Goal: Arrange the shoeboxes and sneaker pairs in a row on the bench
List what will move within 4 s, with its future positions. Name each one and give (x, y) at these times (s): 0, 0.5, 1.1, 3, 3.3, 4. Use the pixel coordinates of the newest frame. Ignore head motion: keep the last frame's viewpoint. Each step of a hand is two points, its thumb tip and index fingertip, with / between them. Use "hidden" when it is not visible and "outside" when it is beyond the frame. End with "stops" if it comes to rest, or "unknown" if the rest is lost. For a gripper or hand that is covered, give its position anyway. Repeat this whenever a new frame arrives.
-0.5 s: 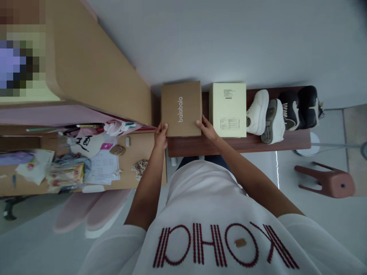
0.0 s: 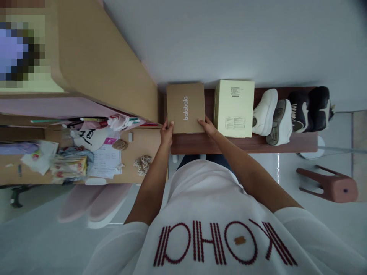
pale green shoebox: (235, 108) (235, 108) (236, 108) (225, 102) (227, 105) (235, 105)
left hand: (173, 119)/(168, 115) (176, 120)/(168, 115) (222, 116)/(211, 106) (226, 117)/(219, 114) (229, 121)/(220, 114) (219, 119)/(221, 121)
right hand: (196, 117)/(201, 110) (198, 117)/(206, 111) (243, 113)/(248, 105) unknown

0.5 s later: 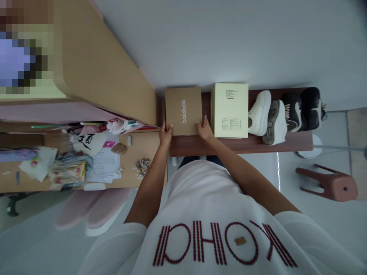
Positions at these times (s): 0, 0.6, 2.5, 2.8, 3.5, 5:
pale green shoebox: (230, 110) (232, 109) (221, 104) (223, 107) (230, 107) (219, 112)
left hand: (173, 123)/(166, 118) (218, 118)/(207, 109) (222, 118)/(215, 116) (225, 122)/(216, 116) (215, 121)/(218, 123) (206, 127)/(203, 121)
right hand: (195, 119)/(203, 113) (238, 114)/(243, 106) unknown

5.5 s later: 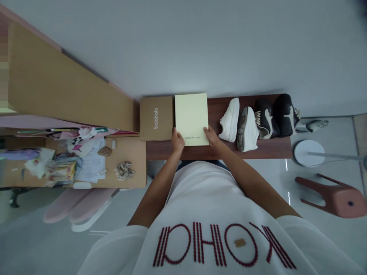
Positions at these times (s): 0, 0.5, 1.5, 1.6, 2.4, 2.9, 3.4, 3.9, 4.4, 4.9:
white sneaker: (230, 120) (230, 120) (230, 120) (230, 119) (220, 113) (216, 113) stops
white sneaker: (247, 129) (247, 129) (245, 129) (246, 128) (242, 116) (236, 112) (234, 112) (240, 113) stops
left hand: (179, 133)/(177, 127) (215, 129)/(212, 118) (227, 141)/(224, 137) (228, 140)/(225, 137) (228, 132)/(227, 132) (223, 132)/(223, 132) (222, 131)/(223, 132) (247, 129)/(246, 123) (265, 139)/(260, 137) (266, 135)/(264, 133)
right hand: (202, 126)/(201, 124) (237, 126)/(237, 123) (242, 150)/(248, 150) (242, 150)/(247, 150) (236, 136)/(237, 136) (231, 133)/(231, 133) (229, 133)/(229, 133) (261, 127)/(260, 125) (275, 134)/(283, 130) (275, 136)/(277, 132)

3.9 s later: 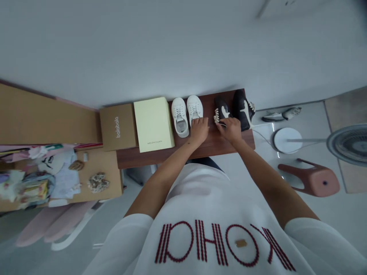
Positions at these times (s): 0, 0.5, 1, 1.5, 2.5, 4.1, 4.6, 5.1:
black sneaker with cream stripe: (243, 109) (242, 110) (239, 111) (235, 106) (231, 108) (237, 107) stops
left hand: (207, 128)/(206, 123) (230, 135)/(226, 134) (227, 132)/(227, 129) (225, 127)/(225, 126) (222, 125)/(223, 126) (221, 123)/(223, 121) (216, 127)/(213, 119) (184, 130)/(184, 128)
right hand: (219, 125)/(220, 122) (238, 129)/(247, 124) (238, 131)/(239, 127) (234, 127)/(234, 125) (231, 126)/(229, 125) (245, 116)/(246, 121) (239, 122)/(243, 118) (204, 127)/(204, 128)

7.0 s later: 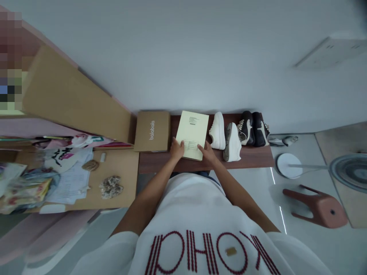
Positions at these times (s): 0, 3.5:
brown shoebox: (153, 131) (160, 135)
left hand: (184, 142)/(177, 138) (145, 140)/(146, 139)

